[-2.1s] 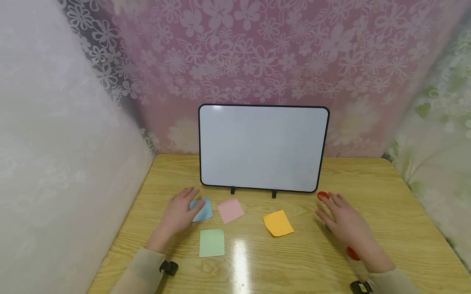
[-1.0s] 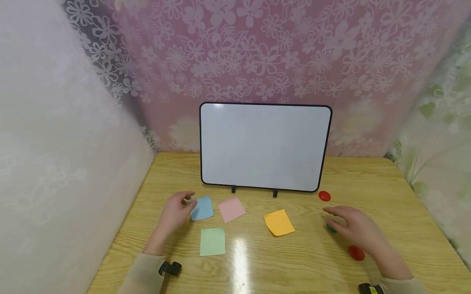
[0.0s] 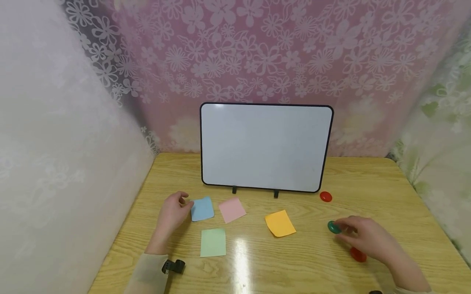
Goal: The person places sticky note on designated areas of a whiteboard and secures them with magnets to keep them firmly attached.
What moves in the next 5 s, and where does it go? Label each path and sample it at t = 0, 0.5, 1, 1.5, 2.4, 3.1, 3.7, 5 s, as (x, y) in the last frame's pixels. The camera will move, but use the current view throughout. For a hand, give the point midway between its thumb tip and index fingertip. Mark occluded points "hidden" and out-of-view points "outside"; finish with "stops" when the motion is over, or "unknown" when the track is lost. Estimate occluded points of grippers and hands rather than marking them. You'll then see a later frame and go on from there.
red round magnet: (358, 255) (358, 255) (358, 255) (358, 255) (358, 249) (359, 249) (358, 248) (353, 245)
right hand: (336, 232) (345, 240) (352, 247) (355, 251) (358, 248) (357, 247) (357, 248) (352, 245)

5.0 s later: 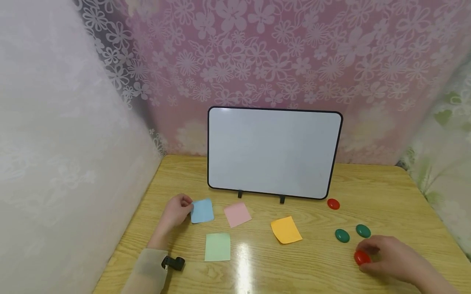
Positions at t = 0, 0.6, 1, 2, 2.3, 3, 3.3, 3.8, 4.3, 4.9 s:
blue sticky note: (202, 211) (206, 208) (210, 207) (213, 203) (217, 201) (231, 194) (233, 195) (238, 191) (241, 183) (241, 169)
red round magnet: (362, 258) (347, 246) (335, 237) (320, 225) (310, 218) (294, 209) (290, 205) (280, 200) (269, 186) (254, 165)
left hand: (197, 204) (202, 200) (205, 198) (210, 194) (214, 193) (226, 187) (229, 187) (234, 183) (238, 176) (239, 161)
right hand: (361, 258) (347, 247) (334, 239) (322, 227) (313, 221) (297, 211) (293, 207) (283, 202) (272, 189) (258, 166)

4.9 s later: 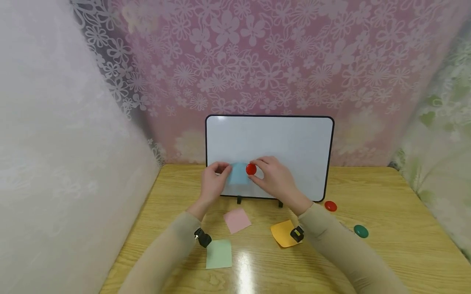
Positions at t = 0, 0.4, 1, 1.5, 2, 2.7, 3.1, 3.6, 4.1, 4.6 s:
blue sticky note: (238, 174) (236, 161) (234, 150) (231, 144) stops
red round magnet: (251, 169) (244, 156) (238, 139) (235, 134) stops
left hand: (236, 166) (235, 154) (234, 141) (230, 135) (228, 135) (227, 136) (226, 135) (225, 138) (229, 149) (235, 164)
right hand: (255, 170) (249, 157) (242, 140) (240, 135) (238, 134) (237, 135) (238, 136) (240, 137) (245, 143) (250, 155)

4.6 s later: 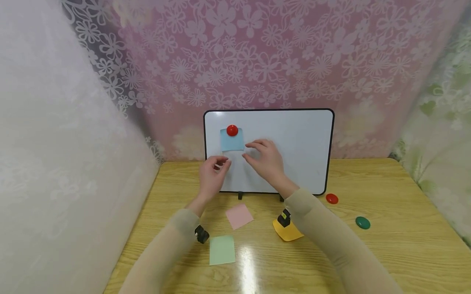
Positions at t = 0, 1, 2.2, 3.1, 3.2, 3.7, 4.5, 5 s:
left hand: (235, 160) (246, 186) (247, 222) (241, 230) (240, 231) (236, 235) (235, 239) (234, 240)
right hand: (250, 151) (262, 177) (293, 215) (331, 213) (335, 214) (352, 217) (367, 222) (367, 223)

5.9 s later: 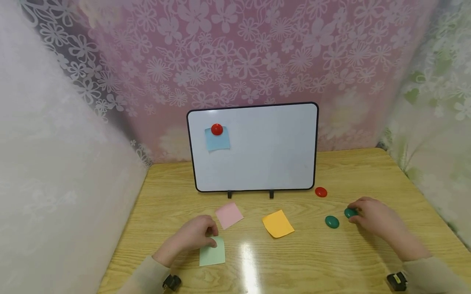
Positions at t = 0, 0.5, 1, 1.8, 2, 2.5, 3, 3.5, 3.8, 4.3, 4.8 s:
light green sticky note: (212, 252) (212, 252) (212, 252) (212, 252) (211, 252) (213, 253) (214, 253) (217, 250) (222, 243) (225, 230) (229, 224)
left hand: (221, 241) (221, 240) (221, 238) (221, 239) (221, 239) (220, 238) (221, 238) (222, 235) (222, 231) (223, 221) (226, 216)

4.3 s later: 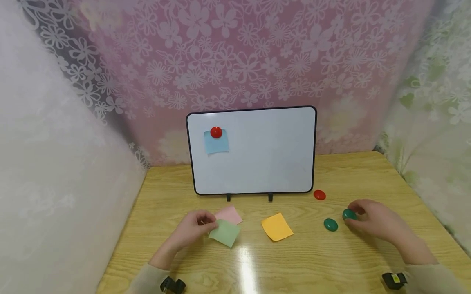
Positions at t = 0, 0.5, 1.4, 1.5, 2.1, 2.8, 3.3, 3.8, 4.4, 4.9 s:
light green sticky note: (224, 233) (228, 227) (234, 220) (236, 220) (242, 216) (247, 207) (253, 200) (257, 192) (260, 184) (258, 172)
green round magnet: (350, 215) (346, 211) (331, 207) (330, 207) (322, 204) (311, 198) (303, 191) (294, 187) (286, 181) (277, 174)
left hand: (223, 223) (225, 219) (230, 214) (231, 213) (238, 210) (244, 202) (249, 195) (254, 187) (257, 179) (254, 168)
right hand: (350, 217) (346, 212) (332, 208) (330, 207) (323, 205) (314, 200) (305, 194) (297, 190) (289, 183) (281, 177)

